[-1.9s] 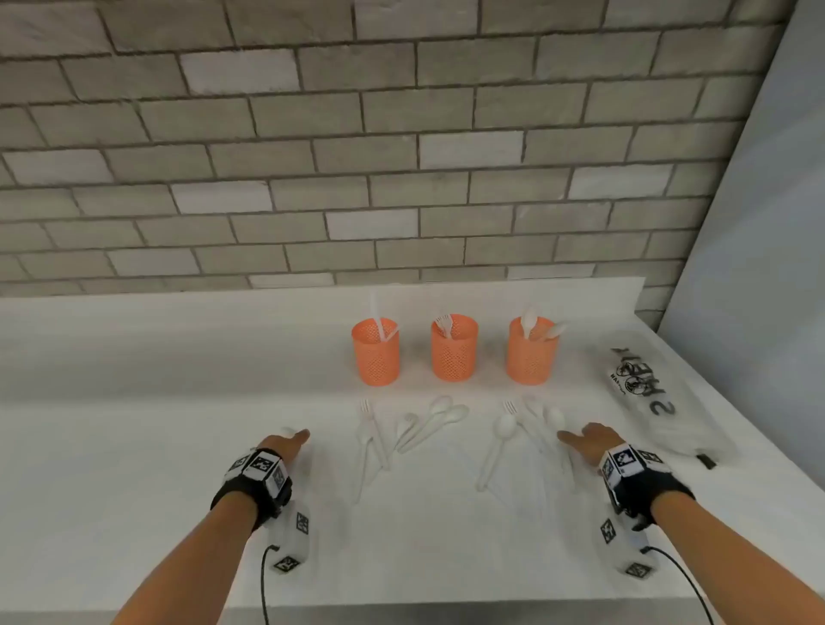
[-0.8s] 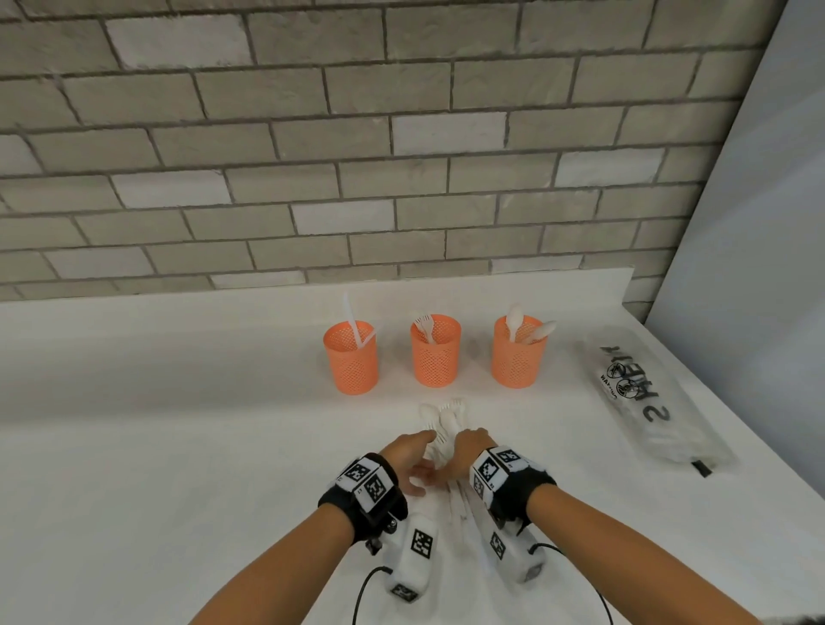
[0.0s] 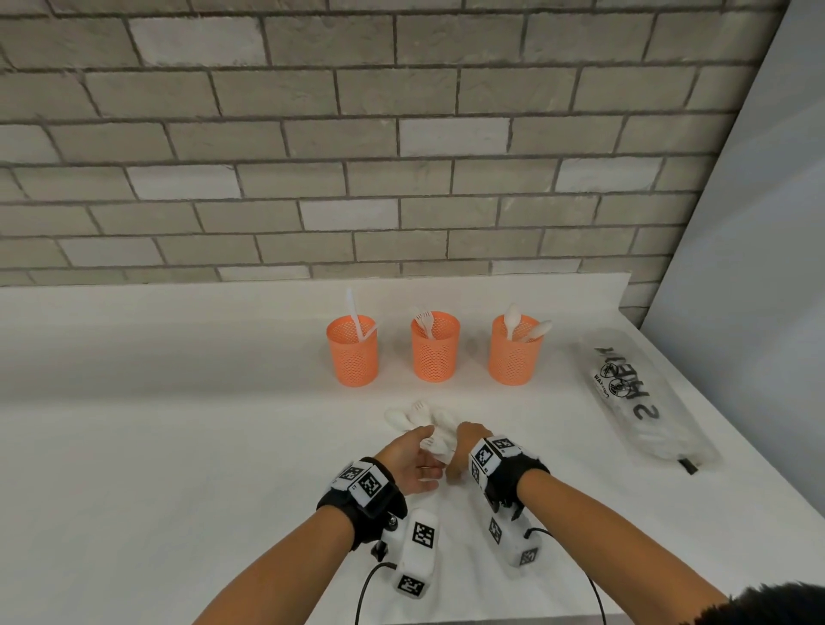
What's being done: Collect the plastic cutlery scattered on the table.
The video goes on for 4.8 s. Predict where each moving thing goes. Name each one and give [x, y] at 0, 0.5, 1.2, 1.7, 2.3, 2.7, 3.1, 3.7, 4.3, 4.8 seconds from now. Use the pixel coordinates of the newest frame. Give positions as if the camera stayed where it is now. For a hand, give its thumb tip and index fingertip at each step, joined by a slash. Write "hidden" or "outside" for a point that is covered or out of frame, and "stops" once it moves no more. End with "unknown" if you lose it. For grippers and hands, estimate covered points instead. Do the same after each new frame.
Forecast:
bunch of white plastic cutlery: [434, 430] [422, 443] [414, 449] [423, 450] [440, 417] [426, 384] [423, 358] [440, 335] [433, 353] [434, 352]
left hand: [436, 431]/[445, 456] [432, 430]/[445, 458] [384, 436]/[397, 469] [375, 441]/[382, 454] [350, 428]/[359, 442] [392, 399]/[400, 406] [398, 355]/[405, 365] [393, 402]/[430, 416] [415, 388]/[447, 390] [433, 398]/[444, 388]
right hand: [451, 474]/[462, 447] [450, 462]/[450, 456] [444, 468]/[446, 451] [450, 469]/[450, 442] [461, 447]/[461, 448] [413, 414]/[411, 416] [406, 383]/[410, 382] [412, 355]/[412, 355] [403, 370]/[416, 355] [401, 372]/[409, 353]

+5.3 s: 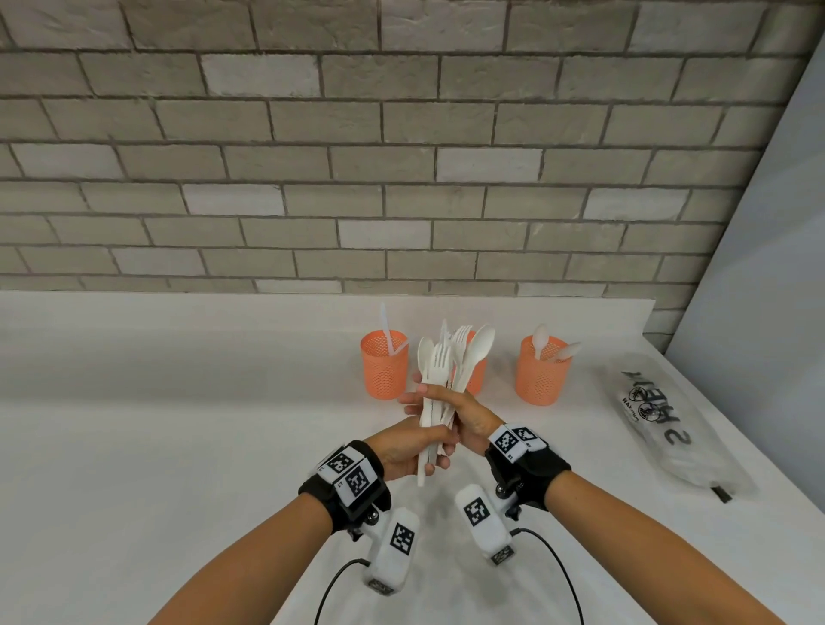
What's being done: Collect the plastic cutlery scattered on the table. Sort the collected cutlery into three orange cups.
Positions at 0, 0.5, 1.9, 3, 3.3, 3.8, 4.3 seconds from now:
bunch of white plastic cutlery: [442, 384] [454, 391] [487, 374] [478, 373] stops
left hand: [459, 434]/[459, 432] [425, 412]/[420, 421] [470, 336]/[466, 355] [453, 316]/[460, 330] [438, 292]/[443, 311] [448, 301]/[466, 321] [447, 294]/[445, 318]
right hand: [414, 392]/[408, 390] [428, 408]/[428, 398] [458, 393]/[460, 381] [454, 389]/[449, 380] [451, 385]/[447, 378] stops

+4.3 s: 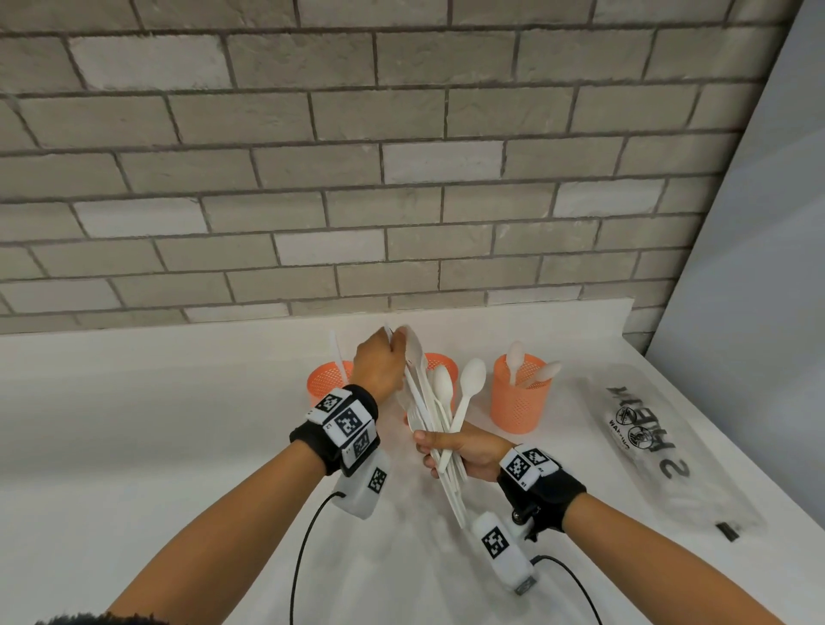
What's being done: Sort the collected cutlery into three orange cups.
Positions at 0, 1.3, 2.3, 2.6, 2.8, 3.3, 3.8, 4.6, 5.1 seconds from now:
bunch of white plastic cutlery: [442, 417] [461, 372] [446, 380] [434, 391] [432, 394] [429, 400] [418, 402] [435, 402] [440, 413]
white plastic knife: hidden [396, 488] [369, 401] [377, 342] [388, 343] [390, 348] [363, 378] [336, 376] [321, 382]
white plastic knife: hidden hidden [439, 337] [423, 352] [421, 353] [404, 342] [367, 324] [343, 362] [339, 355]
left hand: [400, 324]/[401, 351] [423, 465]/[439, 472] [398, 397]/[401, 400] [408, 343]/[412, 339] [415, 348]/[416, 351] [419, 344]/[419, 343] [356, 295]/[374, 317] [339, 328]/[339, 332] [400, 373]/[403, 358]
right hand: [412, 433]/[407, 423] [428, 381]/[435, 376] [424, 403]/[427, 383] [418, 415]/[423, 394] [419, 418]/[423, 392] [418, 425]/[419, 403] [413, 437]/[412, 417] [416, 436]/[424, 431] [414, 433]/[403, 421]

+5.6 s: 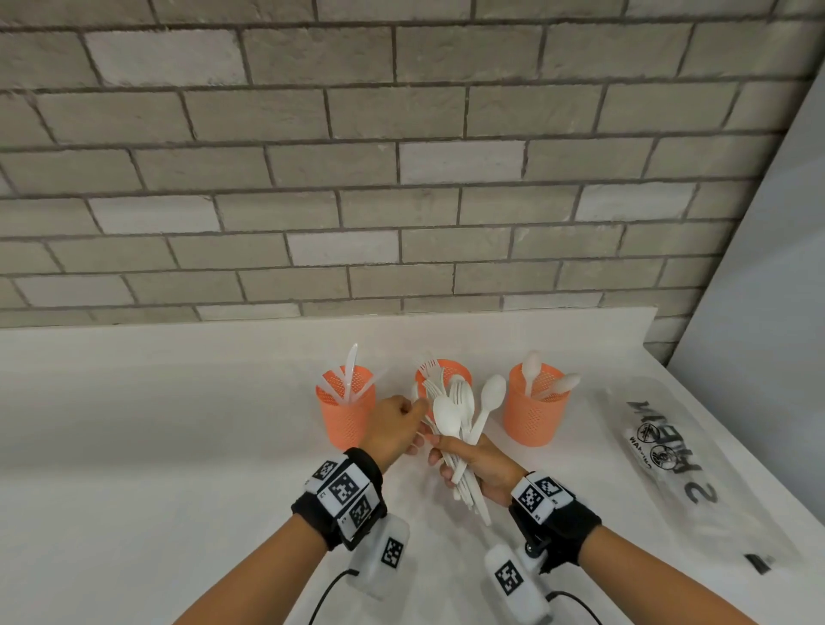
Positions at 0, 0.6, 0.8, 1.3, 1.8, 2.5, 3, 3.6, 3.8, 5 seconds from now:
bunch of white plastic cutlery: [463, 429] [458, 426] [460, 427] [465, 421] [462, 421] [450, 416] [455, 415] [462, 409] [464, 408] [514, 412]
small bunch of white plastic forks: hidden [399, 382] [402, 381] [393, 383] [388, 399] [385, 381] [359, 386] [424, 395] [423, 393] [409, 392]
left hand: [424, 395]/[425, 415] [428, 384]/[416, 374] [429, 389]/[418, 376] [401, 367]/[394, 377] [369, 358]/[386, 370] [404, 374]/[404, 379] [343, 351]/[360, 364] [453, 404]/[448, 399] [455, 404]/[448, 400] [429, 373]/[427, 403]
right hand: [427, 438]/[423, 437] [424, 434]/[416, 429] [427, 434]/[415, 431] [434, 419]/[437, 431] [424, 432]/[425, 426] [425, 444]/[431, 434] [433, 440]/[441, 443] [440, 429]/[438, 414] [440, 433]/[438, 409] [509, 397]/[490, 435]

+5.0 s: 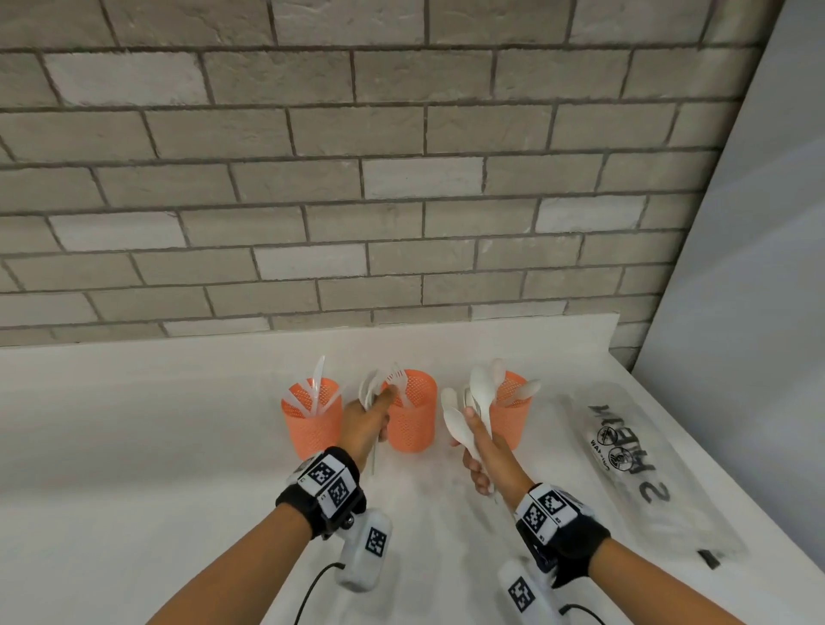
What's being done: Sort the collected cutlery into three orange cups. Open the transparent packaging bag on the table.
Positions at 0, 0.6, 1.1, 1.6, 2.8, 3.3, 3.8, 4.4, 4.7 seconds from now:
bunch of white plastic cutlery: [473, 419] [511, 415] [507, 420] hidden hidden [500, 383] stops
small bunch of white plastic forks: [371, 402] [405, 379] stops
left hand: [390, 383]/[388, 413] [417, 346]/[408, 346] [404, 340]/[411, 338] unknown
right hand: [468, 404]/[451, 443] [505, 408]/[496, 431] [487, 419]/[484, 397] unknown

